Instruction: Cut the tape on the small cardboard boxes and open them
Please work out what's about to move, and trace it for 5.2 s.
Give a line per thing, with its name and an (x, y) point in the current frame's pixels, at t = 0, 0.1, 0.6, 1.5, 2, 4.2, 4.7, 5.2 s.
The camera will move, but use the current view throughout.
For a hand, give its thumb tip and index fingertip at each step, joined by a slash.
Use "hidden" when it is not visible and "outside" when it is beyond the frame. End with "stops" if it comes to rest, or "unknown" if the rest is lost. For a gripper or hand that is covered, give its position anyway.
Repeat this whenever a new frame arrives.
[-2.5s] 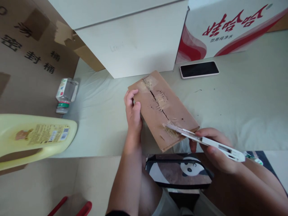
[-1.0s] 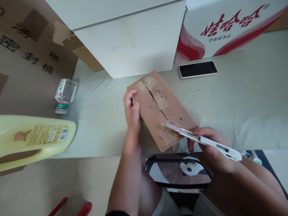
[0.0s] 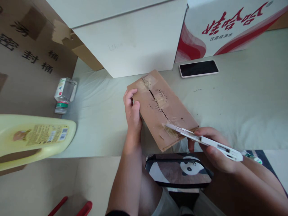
white utility knife: (209, 142) (209, 142) (208, 143) (207, 143) (207, 143) (209, 144) (214, 139) (222, 129)

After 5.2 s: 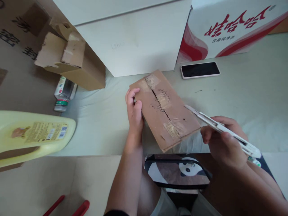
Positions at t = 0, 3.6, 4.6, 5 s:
small taped cardboard box: (164, 110) (180, 101) (177, 98) (168, 98)
white utility knife: (224, 130) hidden hidden (207, 123)
left hand: (140, 102)/(138, 91) (151, 98)/(155, 100) (140, 97)/(146, 97) (144, 102)/(149, 98)

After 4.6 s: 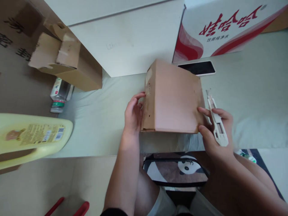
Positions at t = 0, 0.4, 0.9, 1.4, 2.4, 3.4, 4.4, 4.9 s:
small taped cardboard box: (172, 98) (163, 98) stops
left hand: (135, 97)/(142, 97) (139, 103)/(144, 98) (146, 107)/(150, 99) (142, 108)/(146, 100) (142, 106)/(146, 99) (142, 107)/(147, 99) (142, 108)/(147, 99) (145, 117)/(149, 98)

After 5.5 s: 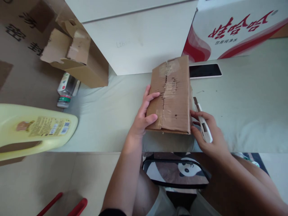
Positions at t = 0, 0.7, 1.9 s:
small taped cardboard box: (170, 97) (169, 97) (166, 107)
white utility knife: (203, 122) (202, 120) (199, 88)
left hand: (156, 119)/(158, 95) (153, 110)/(157, 96) (156, 122)/(163, 107)
right hand: (191, 127)/(193, 115) (190, 126)/(193, 114) (188, 92)/(182, 80)

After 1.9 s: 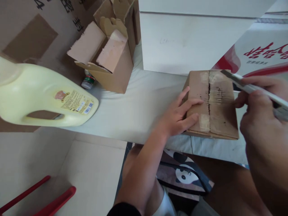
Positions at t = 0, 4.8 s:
small taped cardboard box: (212, 104) (190, 103)
white utility knife: (259, 92) (230, 122)
left hand: (201, 116)/(202, 105) (169, 97)/(166, 104)
right hand: (246, 94)/(236, 83) (213, 125)/(225, 112)

